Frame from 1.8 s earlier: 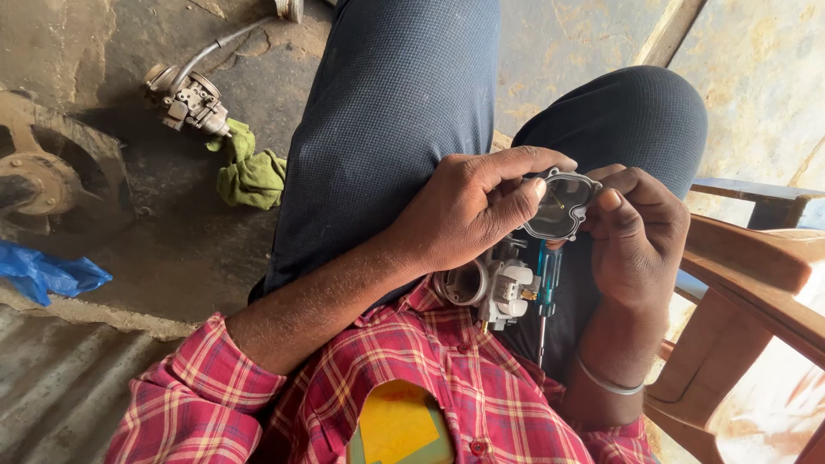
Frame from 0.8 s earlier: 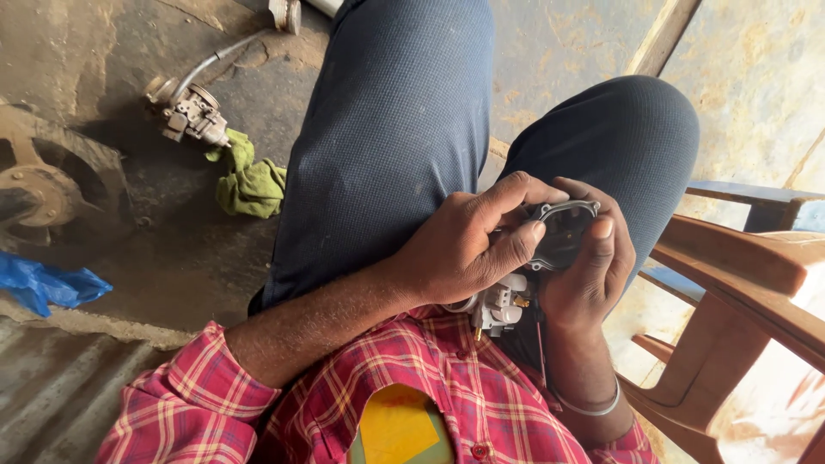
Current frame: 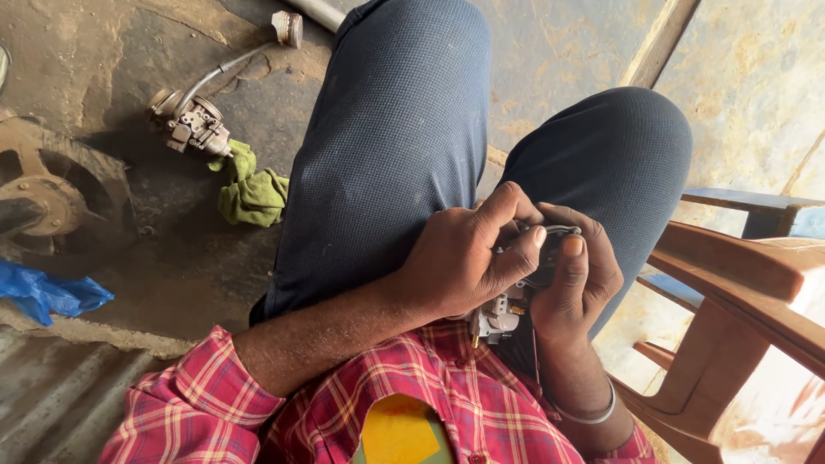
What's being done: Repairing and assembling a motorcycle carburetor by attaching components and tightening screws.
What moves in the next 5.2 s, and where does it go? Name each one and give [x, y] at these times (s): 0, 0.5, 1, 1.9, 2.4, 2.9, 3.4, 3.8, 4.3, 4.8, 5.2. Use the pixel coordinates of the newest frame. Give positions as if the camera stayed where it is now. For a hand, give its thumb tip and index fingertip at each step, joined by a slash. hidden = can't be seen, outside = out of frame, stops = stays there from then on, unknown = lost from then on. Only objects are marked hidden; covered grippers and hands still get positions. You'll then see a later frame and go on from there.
grey metal carburetor float bowl: [549, 253] [540, 252] [533, 255] [529, 255] [530, 251] [530, 247] [555, 233] [581, 234] [583, 254] [594, 275] [597, 296]
left hand: [541, 236]/[530, 221] [545, 237]/[518, 215] [539, 230]/[528, 208] [536, 226]/[528, 204] [535, 221]/[528, 210] [533, 216]/[529, 204] [531, 199]/[543, 197] [533, 214]/[552, 203] [539, 251]/[559, 225] [541, 277]/[564, 241] [540, 247]/[559, 225]
right hand: [579, 241]/[552, 212] [563, 241]/[538, 215] [568, 241]/[531, 204] [546, 247]/[529, 203] [569, 246]/[528, 199] [568, 243]/[527, 198] [612, 230]/[558, 195] [633, 240]/[612, 205] [597, 279]/[591, 235] [645, 297]/[618, 253] [641, 323]/[627, 296]

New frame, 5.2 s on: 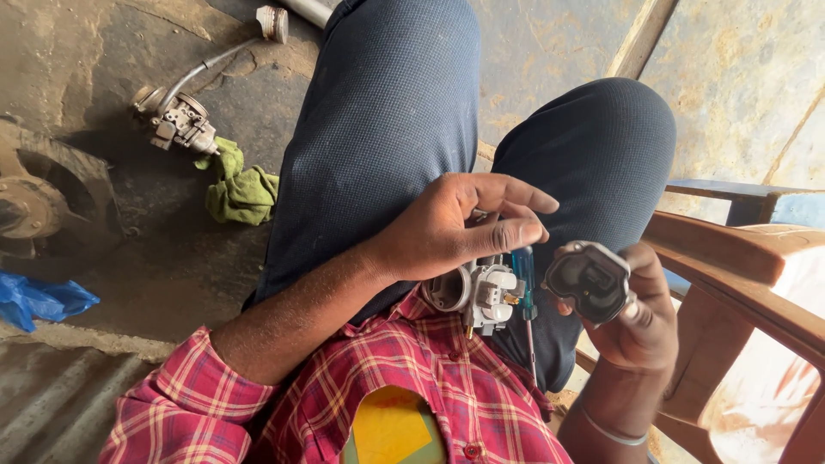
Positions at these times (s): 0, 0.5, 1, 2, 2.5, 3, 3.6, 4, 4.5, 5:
grey metal carburetor float bowl: [588, 282] [563, 301] [547, 298] [509, 299] [502, 296] [499, 290] stops
silver carburetor body: [473, 290] [473, 290] [473, 290] [473, 290] [473, 290] [473, 290] [468, 284] [466, 282] [463, 280] [444, 274]
left hand: [529, 231]/[548, 211] [524, 221]/[543, 202] [517, 219]/[539, 200] [517, 224]/[540, 203] [518, 219]/[540, 198] [511, 202]/[525, 184] [460, 322]/[457, 248] [467, 314]/[461, 245] [461, 311]/[459, 241] [431, 218]/[464, 178]
right hand: [631, 307]/[617, 280] [584, 337]/[600, 275] [549, 334]/[575, 283] [512, 340]/[535, 289] [505, 332]/[523, 286] [501, 326]/[517, 281] [503, 334]/[521, 289] [500, 332]/[520, 285] [496, 336]/[515, 283] [581, 294]/[604, 254]

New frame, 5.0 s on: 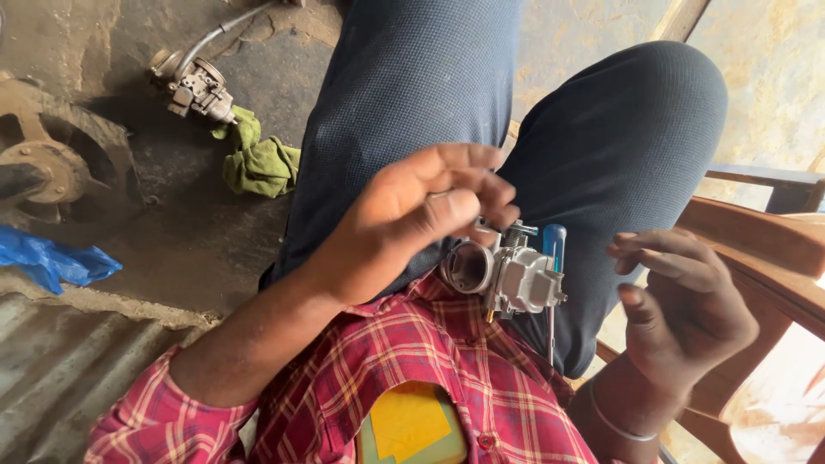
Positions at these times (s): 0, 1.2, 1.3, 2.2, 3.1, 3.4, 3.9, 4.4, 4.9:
silver carburetor body: [486, 267] [486, 267] [486, 267] [486, 267] [486, 267] [486, 267] [504, 267] [505, 269] [505, 276]
left hand: [464, 203]/[498, 159] [470, 209]/[493, 174] [468, 208]/[492, 174] [467, 210]/[491, 181] [497, 278]/[563, 160] [524, 262]/[520, 165] [541, 292]/[518, 219] [541, 302]/[485, 247] [541, 327]/[511, 236]
right hand: [619, 292]/[647, 251] [535, 268]/[530, 246] [534, 267]/[528, 246] [532, 274]/[523, 254] [500, 251]/[501, 226] [557, 320]/[581, 315] [516, 313]/[527, 314] [505, 323]/[513, 324] [619, 292]/[625, 288]

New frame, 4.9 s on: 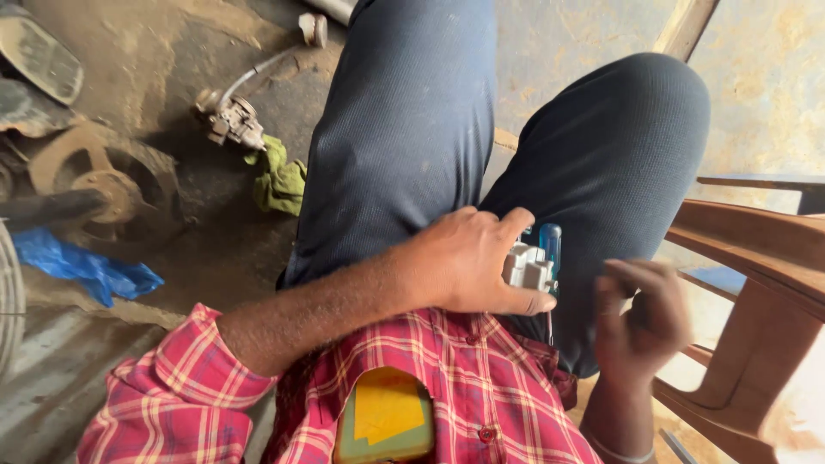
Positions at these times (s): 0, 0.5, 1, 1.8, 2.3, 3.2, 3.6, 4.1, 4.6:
grey metal carburetor float bowl: [530, 268] [533, 268] outside outside [490, 29] [516, 94] [516, 100] [527, 101] [527, 104]
silver carburetor body: [508, 263] [528, 257] outside outside outside [513, 66] [512, 73] [523, 76] [523, 81]
blue-handled screwdriver: [550, 273] [619, 287] [679, 89] [641, 62] [621, 48] [576, 104] [617, 71] [743, 49] [701, 66]
left hand: [546, 311]/[515, 230] [533, 313]/[540, 218] outside [515, 42]/outside [508, 119]/outside [536, 158]/[529, 49] [534, 161]/[527, 57] [538, 161]/[538, 64] [540, 163]/[535, 68]
right hand: [622, 274]/[629, 271] [597, 304]/[622, 287] [633, 118]/[660, 66] [420, 141]/[425, 109] [584, 84]/[592, 66] [541, 133]/[546, 103] [575, 120]/[586, 88] [720, 94]/[724, 60] [683, 115]/[690, 72]

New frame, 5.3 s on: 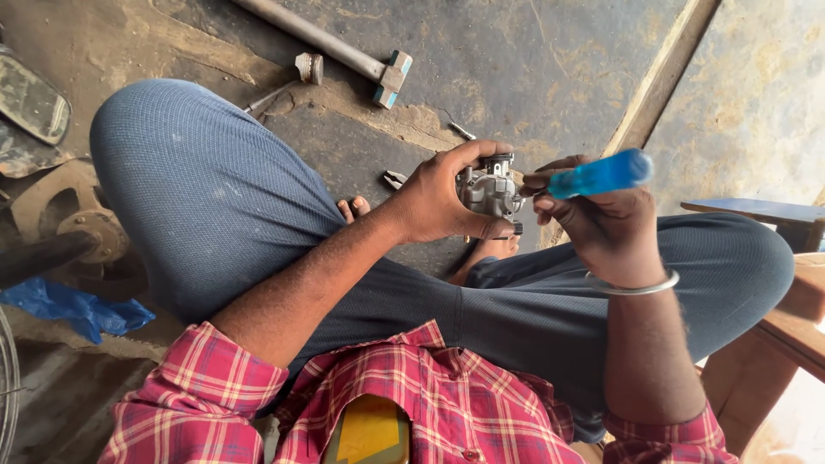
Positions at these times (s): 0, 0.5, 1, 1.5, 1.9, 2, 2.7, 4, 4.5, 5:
grey metal carburetor float bowl: [492, 193] [491, 194] [490, 195] [495, 191] [495, 190] [487, 188] [493, 175] [518, 160] [501, 146] [513, 147]
silver carburetor body: [486, 180] [485, 180] [483, 181] [486, 179] [486, 178] [482, 175] [482, 183] [512, 209] [493, 201] [491, 201]
blue-handled screwdriver: [567, 183] [569, 182] [584, 180] [586, 184] [577, 177] [575, 182] [671, 193] [672, 118] [624, 103] [634, 94]
left hand: [507, 241]/[505, 151] [508, 242]/[506, 152] [506, 239]/[501, 152] [511, 234]/[504, 148] [511, 234]/[506, 148] [510, 232]/[497, 146] [508, 202]/[492, 138] [486, 161]/[516, 139] [468, 142]/[505, 147] [486, 146]/[499, 130]
right hand: [542, 205]/[538, 183] [532, 199]/[538, 190] [527, 200]/[555, 175] [540, 203]/[532, 186] [542, 199]/[541, 186] [531, 192]/[545, 181] [604, 203]/[609, 189] [634, 147]/[625, 141] [594, 132]/[587, 120] [613, 119]/[601, 116]

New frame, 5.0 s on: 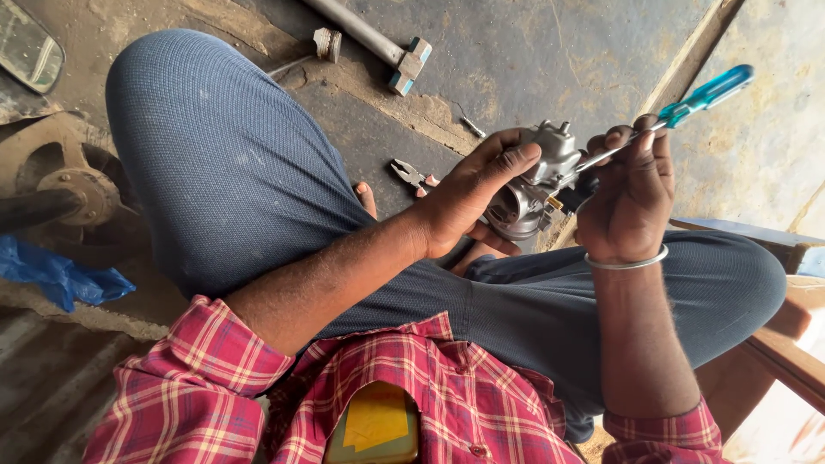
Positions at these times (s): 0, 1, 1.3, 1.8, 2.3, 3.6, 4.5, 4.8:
grey metal carburetor float bowl: [552, 153] [526, 158] [528, 162] [525, 160] [527, 162] [528, 170] stops
silver carburetor body: [522, 205] [505, 205] [507, 207] [500, 206] stops
blue-handled screwdriver: [673, 116] [670, 127] [651, 118] [642, 110] [634, 112] [630, 126] [639, 136] [615, 139]
left hand: [532, 149]/[533, 136] [517, 163]/[501, 150] [520, 163]/[502, 151] [518, 165]/[501, 148] [522, 171]/[510, 152] [519, 178]/[513, 160] [522, 180]/[509, 147] [518, 180]/[509, 150]
right hand: [648, 138]/[637, 134] [616, 151]/[615, 138] [602, 149]/[601, 141] [600, 143]/[600, 128] [592, 145]/[591, 137] [582, 165]/[582, 170] [586, 171]/[574, 148] [560, 175]/[573, 174]

